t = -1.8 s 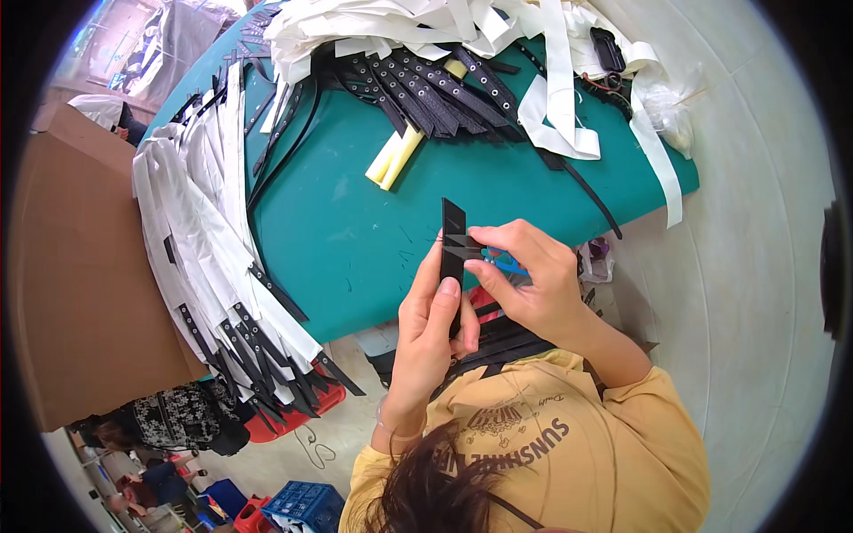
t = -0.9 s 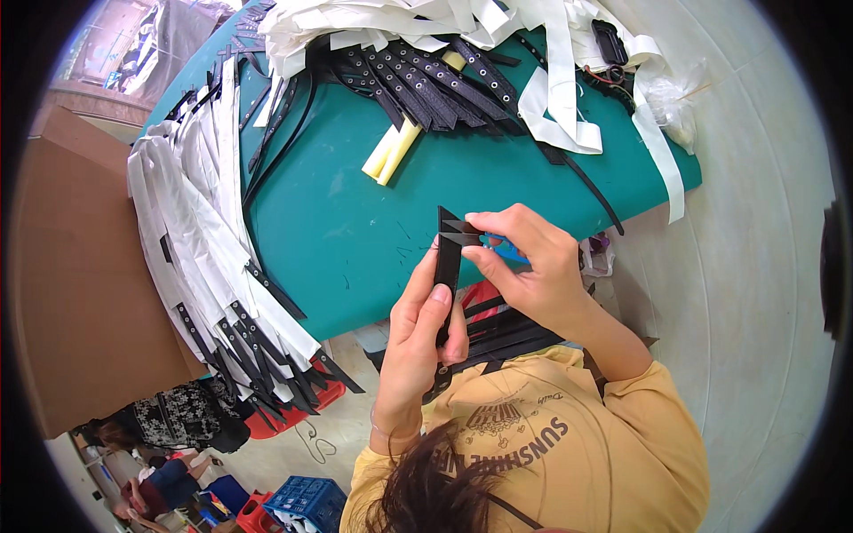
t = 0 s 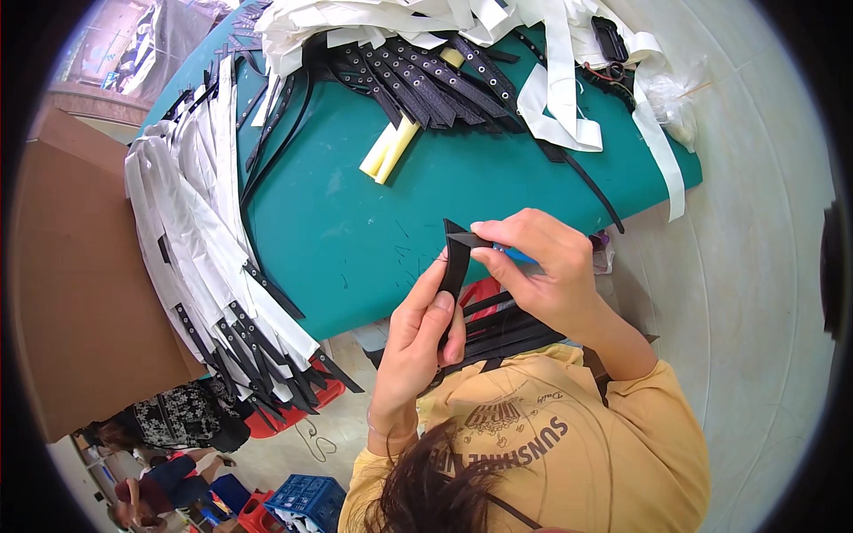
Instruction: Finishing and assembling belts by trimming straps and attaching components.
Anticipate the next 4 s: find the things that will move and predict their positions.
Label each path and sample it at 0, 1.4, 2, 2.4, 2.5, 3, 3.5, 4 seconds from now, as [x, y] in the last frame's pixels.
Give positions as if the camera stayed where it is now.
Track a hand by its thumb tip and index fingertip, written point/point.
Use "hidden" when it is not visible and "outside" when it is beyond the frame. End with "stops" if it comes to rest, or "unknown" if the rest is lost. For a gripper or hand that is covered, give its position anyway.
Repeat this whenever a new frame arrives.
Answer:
blue-handled thread snips: [493, 247] [524, 231] [500, 262] [492, 264] [491, 265] [492, 264] [491, 263] [478, 255]
black eyelet belt strap: [454, 272] [426, 260] [440, 261] [441, 266] [440, 267] [439, 268] [441, 270] [447, 273]
left hand: [444, 299]/[446, 246] [413, 267]/[436, 287] [427, 271]/[442, 248] [420, 276]/[439, 253] [417, 276]/[438, 253] [417, 279]/[441, 255] [421, 279]/[441, 258] [445, 280]/[452, 269]
right hand: [482, 254]/[484, 227] [513, 246]/[494, 229] [486, 270]/[493, 237] [481, 276]/[484, 243] [478, 277]/[482, 245] [477, 267]/[480, 249] [476, 270]/[479, 245] [454, 259]/[467, 254]

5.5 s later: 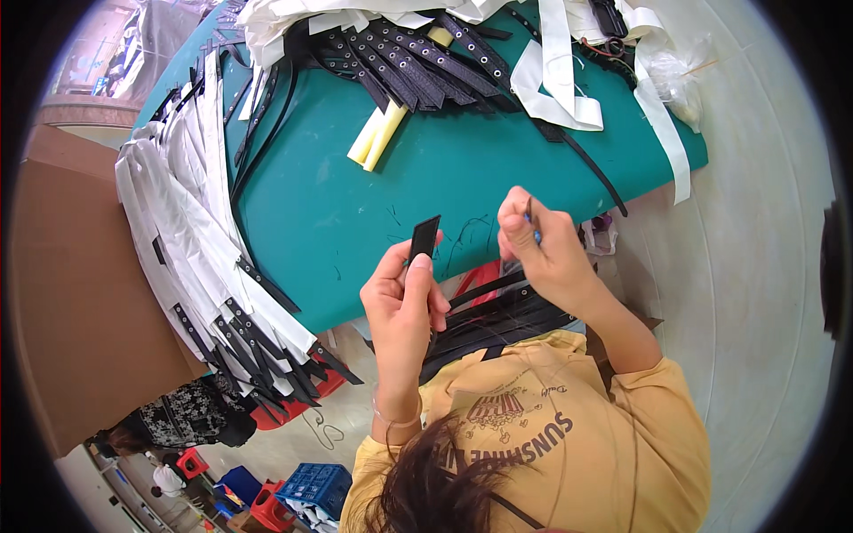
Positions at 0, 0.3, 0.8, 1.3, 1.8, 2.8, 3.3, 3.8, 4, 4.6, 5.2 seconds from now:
blue-handled thread snips: [532, 221] [482, 235] [475, 246] [474, 259] [470, 264] [482, 257] [488, 257] [702, 214] [686, 227] [527, 116] [485, 243]
black eyelet belt strap: [422, 248] [423, 246] [427, 251] [428, 257] [430, 258] [433, 266] [438, 270] [552, 258] [530, 276] [490, 288] hidden
black eyelet belt strap: hidden hidden hidden hidden hidden hidden hidden hidden hidden [429, 98] [394, 178]
left hand: [422, 253]/[439, 240] [417, 255]/[438, 239] [422, 261]/[437, 242] [413, 262]/[442, 243] [418, 268]/[445, 248] [416, 274]/[446, 255] [418, 275]/[450, 263] [471, 314]/[453, 316] [422, 328]/[415, 331] [450, 269]/[449, 247] [369, 233]/[417, 203]
right hand: [518, 211]/[513, 228] [476, 249]/[480, 219] [470, 256]/[469, 229] [468, 269]/[470, 235] [470, 270]/[468, 247] [481, 262]/[482, 233] [480, 271]/[479, 248] [672, 205]/[672, 202] [673, 204]/[678, 197] [494, 144]/[505, 149] [466, 239]/[454, 259]

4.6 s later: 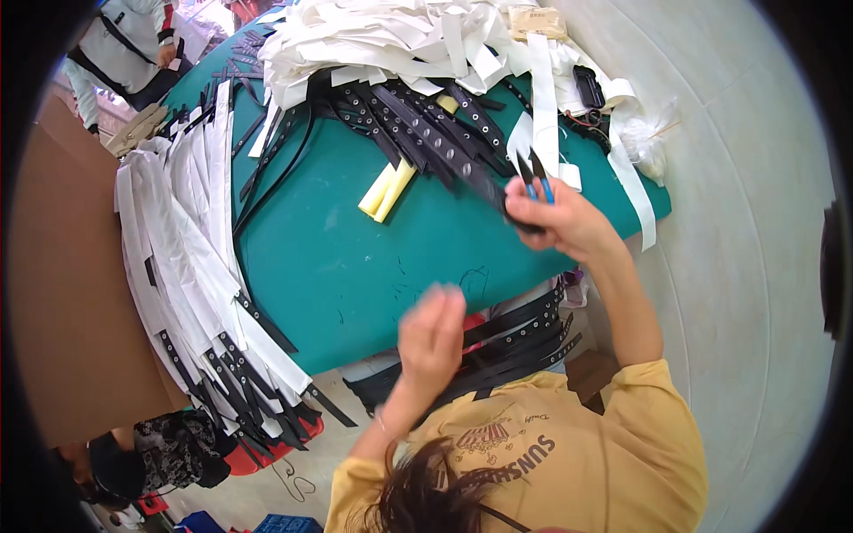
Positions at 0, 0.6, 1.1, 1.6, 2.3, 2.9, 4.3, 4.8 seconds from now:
blue-handled thread snips: [536, 181] [497, 285] [629, 238] [486, 402] [507, 394] [510, 257] [535, 251] [536, 250]
black eyelet belt strap: [460, 160] [430, 224] [487, 344] [485, 306] [455, 306] [479, 261] [481, 269] [491, 273]
left hand: [456, 312]/[460, 291] [414, 266]/[451, 246] [284, 425]/[300, 422] [484, 277]/[493, 261] [419, 237]/[439, 229] [470, 273]/[480, 250] [467, 290]/[475, 252] [473, 296]/[481, 257]
right hand: [510, 203]/[515, 208] [484, 280]/[468, 299] [596, 215]/[604, 223] [468, 381]/[484, 366] [503, 395]/[498, 383] [503, 274]/[513, 243] [527, 262]/[535, 234] [528, 262]/[540, 234]

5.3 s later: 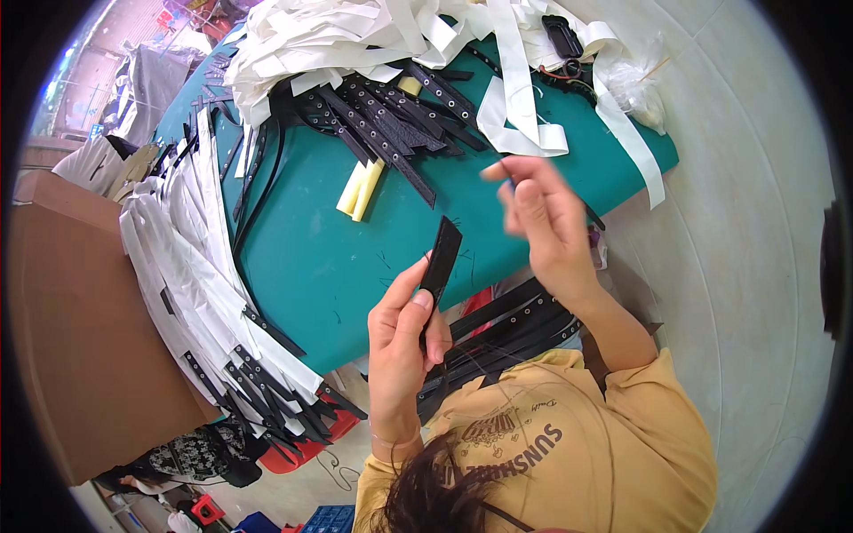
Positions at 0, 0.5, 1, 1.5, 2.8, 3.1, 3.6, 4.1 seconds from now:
blue-handled thread snips: [513, 187] [485, 190] [491, 271] [486, 264] [485, 269] [483, 269] [492, 243] [488, 252]
left hand: [423, 293]/[433, 252] [434, 270]/[474, 283] [424, 268]/[439, 269] [428, 271]/[445, 272] [423, 273]/[444, 273] [422, 274]/[442, 274] [438, 270]/[452, 264] [425, 275]/[440, 251]
right hand: [502, 198]/[485, 196] [483, 203]/[456, 216] [488, 285]/[487, 250] [484, 277]/[480, 247] [485, 281]/[480, 254] [484, 270]/[481, 248] [489, 256]/[485, 222] [483, 261]/[481, 235]

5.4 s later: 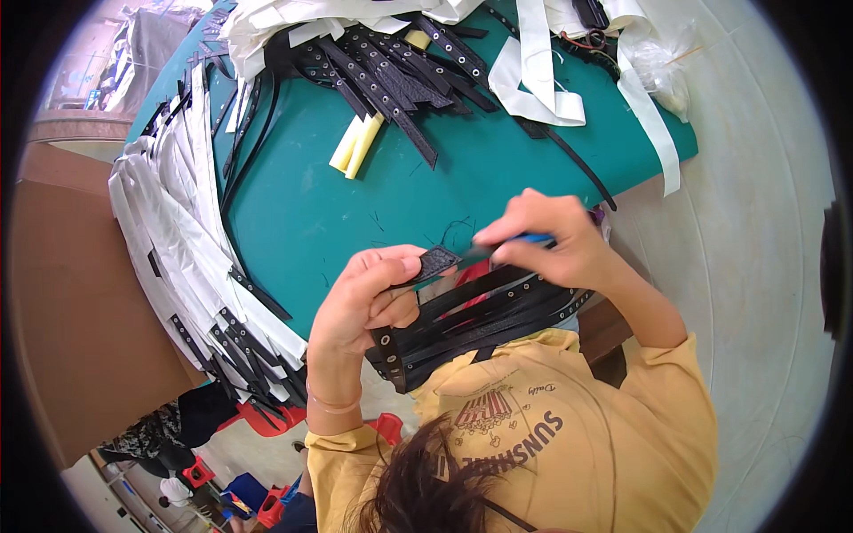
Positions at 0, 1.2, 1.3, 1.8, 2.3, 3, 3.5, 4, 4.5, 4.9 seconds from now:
blue-handled thread snips: [507, 244] [448, 133] [437, 133] [493, 243] [704, 130] [497, 316] [479, 223] [480, 243] [476, 244] [496, 216]
black eyelet belt strap: [431, 265] [445, 321] [441, 316] hidden hidden hidden hidden hidden hidden hidden
black eyelet belt strap: [392, 111] [392, 111] [385, 103] [382, 154] [446, 284] [411, 251] [398, 248] [406, 258] [415, 260] [399, 258]
left hand: [408, 258]/[439, 262] [359, 350]/[353, 337] [359, 351]/[352, 336] [353, 200]/[383, 174] [322, 321]/[354, 324] [429, 249]/[442, 225] [401, 267]/[423, 220] [400, 279]/[428, 241] [409, 281]/[436, 245] [395, 280]/[421, 237]
right hand: [499, 259]/[491, 242] [441, 144]/[457, 136] [423, 149]/[441, 144] [457, 251]/[441, 250] [692, 108]/[697, 110] [468, 307]/[470, 309] [476, 244]/[467, 204] [484, 256]/[466, 223] [477, 256]/[465, 229] [478, 238]/[476, 203]

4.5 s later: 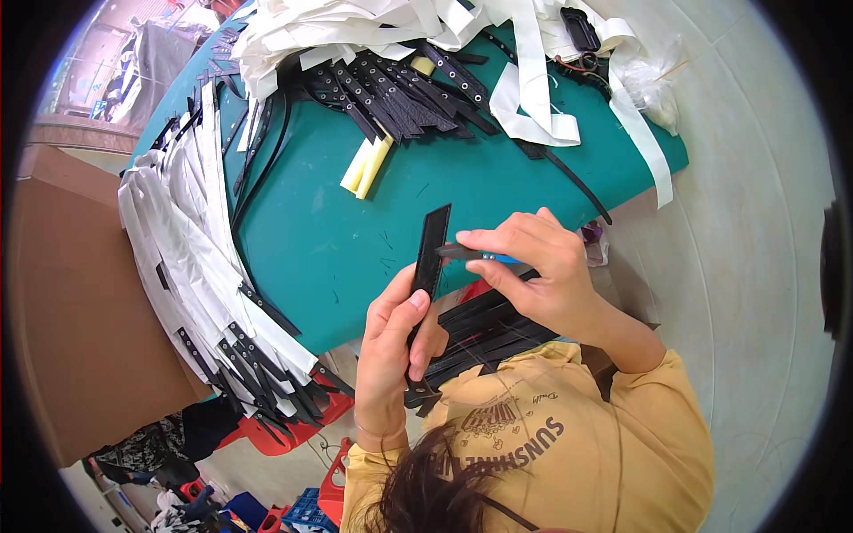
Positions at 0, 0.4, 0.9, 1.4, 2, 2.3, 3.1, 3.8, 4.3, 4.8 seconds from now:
blue-handled thread snips: [481, 255] [499, 228] [467, 266] [468, 262] [465, 264] [453, 257] [463, 266] [464, 271] [480, 254] [465, 256]
left hand: [420, 290]/[444, 257] [408, 288]/[431, 249] [412, 288]/[434, 252] [413, 289]/[434, 252] [413, 294]/[434, 255] [423, 287]/[443, 284] [405, 278]/[407, 293] [418, 291]/[411, 311] [422, 292]/[414, 312] [422, 298]/[413, 317]
right hand: [482, 266]/[471, 240] [483, 249]/[481, 216] [462, 279]/[457, 242] [465, 274]/[457, 241] [467, 263]/[459, 240] [431, 262]/[445, 254] [453, 283]/[459, 249] [456, 282]/[458, 257] [466, 264]/[467, 250] [456, 270]/[452, 240]

